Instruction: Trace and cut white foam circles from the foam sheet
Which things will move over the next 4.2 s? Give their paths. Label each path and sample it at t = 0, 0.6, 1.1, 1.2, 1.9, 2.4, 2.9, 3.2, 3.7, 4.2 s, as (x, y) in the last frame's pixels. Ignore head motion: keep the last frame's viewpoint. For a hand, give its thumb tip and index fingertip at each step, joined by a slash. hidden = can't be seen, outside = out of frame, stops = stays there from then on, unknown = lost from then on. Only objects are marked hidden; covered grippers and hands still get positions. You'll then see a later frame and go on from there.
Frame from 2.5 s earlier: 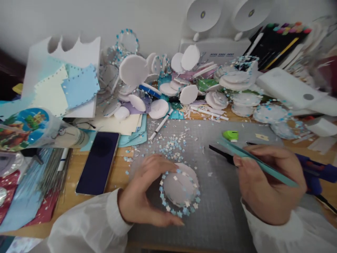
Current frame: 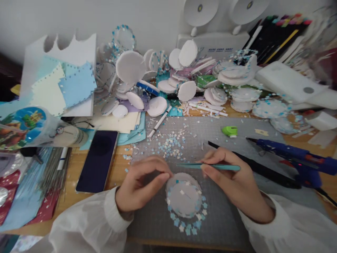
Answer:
teal tweezers: (211, 167) (203, 174) (204, 181) (209, 175) (209, 169) (203, 170) (212, 165) (205, 169) (210, 167) (205, 170)
left hand: (168, 176)/(175, 180) (154, 160)/(165, 167) (151, 160)/(162, 166) (151, 159)/(162, 165) (154, 159)/(162, 163) (154, 159)/(162, 163) (160, 163)/(165, 164) stops
right hand: (202, 165)/(208, 167) (194, 174)/(197, 176) (196, 179)/(198, 185) (200, 175)/(203, 179) (200, 169)/(202, 173) (194, 170)/(196, 174) (202, 164)/(208, 167) (197, 169)/(200, 172) (202, 168)/(206, 172) (197, 169)/(201, 174)

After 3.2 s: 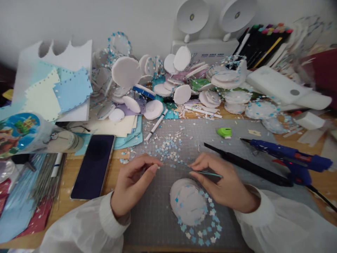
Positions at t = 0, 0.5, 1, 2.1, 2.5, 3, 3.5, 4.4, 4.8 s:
teal tweezers: (201, 171) (206, 169) (201, 172) (206, 168) (201, 171) (206, 170) (232, 160) (231, 156) (230, 162)
left hand: (156, 166)/(162, 166) (156, 166)/(162, 167) (156, 167)/(162, 168) (158, 168)/(163, 170) (159, 168)/(163, 169) (159, 168)/(162, 169) (172, 170)/(173, 166) (176, 170)/(175, 168) (173, 166)/(174, 166)
right hand: (194, 171)/(196, 174) (198, 170)/(203, 173) (194, 172)/(197, 176) (198, 166)/(203, 170) (194, 171)/(196, 174) (197, 169)/(201, 174) (220, 157)/(224, 158) (220, 153)/(223, 155) (219, 160)/(223, 160)

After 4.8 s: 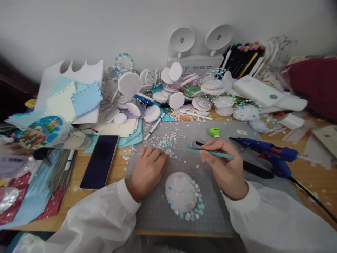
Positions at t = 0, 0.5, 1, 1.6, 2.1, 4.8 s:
blue hot glue gun: (269, 150) (269, 150) (269, 150) (269, 150) (269, 150) (298, 129)
teal tweezers: (211, 153) (200, 159) (194, 160) (193, 159) (193, 159) (146, 182)
left hand: (167, 160)/(169, 161) (163, 155)/(164, 161) (165, 157)/(166, 164) (166, 160)/(167, 166) (163, 158)/(164, 164) (161, 164)/(153, 176)
right hand: (202, 152)/(206, 152) (195, 160)/(199, 159) (192, 160)/(196, 161) (192, 158)/(197, 161) (192, 158)/(196, 159) (254, 139)/(276, 143)

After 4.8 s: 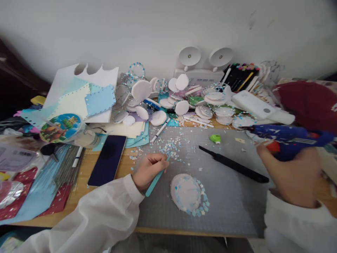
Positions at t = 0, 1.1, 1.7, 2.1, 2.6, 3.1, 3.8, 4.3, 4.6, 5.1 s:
blue hot glue gun: (290, 138) (209, 154) (209, 154) (240, 148) (278, 161) (269, 153) stops
teal tweezers: (156, 179) (162, 181) (162, 181) (162, 181) (163, 183) (162, 179) (184, 179) (212, 153) (212, 154) (208, 156)
white foam circle with blue and white star ring: (188, 194) (188, 194) (188, 194) (188, 194) (188, 194) (188, 194) (188, 194) (189, 193) (186, 187) (186, 187)
left hand: (171, 163)/(162, 174) (174, 170)/(158, 175) (175, 170)/(159, 174) (174, 170)/(158, 175) (175, 169)/(165, 179) (167, 159)/(168, 170) (171, 158)/(163, 175) (184, 193)/(173, 199) (181, 180)/(175, 191) (182, 181)/(176, 192)
right hand: (252, 145)/(271, 149) (206, 160)/(212, 163) (207, 160)/(213, 164) (220, 148)/(230, 153) (266, 168)/(281, 175) (246, 179)/(237, 172) (185, 171)/(177, 172) (208, 155)/(209, 157) (206, 157)/(208, 158) (202, 157)/(205, 159)

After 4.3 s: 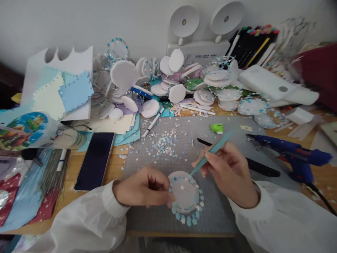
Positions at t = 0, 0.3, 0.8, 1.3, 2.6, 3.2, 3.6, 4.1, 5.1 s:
teal tweezers: (212, 153) (212, 153) (207, 156) (206, 156) (206, 157) (205, 158) (208, 156) (207, 152) (202, 158)
white foam circle with blue and white star ring: (185, 195) (182, 188) (181, 188) (181, 188) (181, 187) (181, 187) (181, 185) (180, 183) (177, 184)
left hand: (177, 201)/(164, 207) (173, 186)/(167, 198) (174, 188)/(168, 200) (174, 187)/(168, 199) (175, 189)/(168, 198) (176, 190)/(169, 202) (174, 187)/(168, 196) (173, 185)/(166, 195) (168, 177)/(160, 187)
right hand: (206, 154)/(208, 157) (203, 157)/(206, 158) (199, 158)/(202, 160) (199, 159)/(201, 160) (199, 159)/(202, 160) (197, 161)/(201, 163) (204, 157)/(204, 159) (205, 150)/(205, 154) (200, 158)/(198, 159)

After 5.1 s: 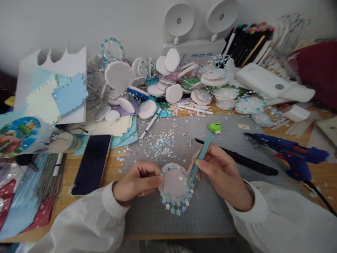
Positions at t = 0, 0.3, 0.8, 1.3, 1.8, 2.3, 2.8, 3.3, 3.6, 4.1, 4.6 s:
teal tweezers: (200, 160) (201, 157) (199, 155) (199, 157) (198, 156) (196, 159) (193, 159) (197, 163) (201, 163) (204, 171) (206, 181)
white foam circle with blue and white star ring: (175, 186) (175, 183) (174, 181) (173, 182) (172, 181) (173, 182) (172, 182) (170, 184) (169, 178) (172, 173) (170, 181)
left hand: (166, 180)/(158, 190) (166, 171)/(159, 186) (178, 222)/(178, 160) (181, 213)/(177, 166) (180, 213)/(178, 171) (180, 215)/(175, 176) (179, 215)/(175, 177) (175, 217)/(175, 174) (176, 219)/(163, 173) (165, 181)/(168, 171) (161, 180)/(167, 178)
right hand: (197, 160)/(195, 160) (199, 156)/(197, 157) (197, 156)/(196, 158) (196, 159)/(194, 158) (195, 159)/(194, 158) (193, 160)/(193, 159) (192, 157)/(191, 159) (193, 157)/(197, 164) (194, 161)/(202, 168) (195, 171)/(201, 181) (192, 187)/(194, 184)

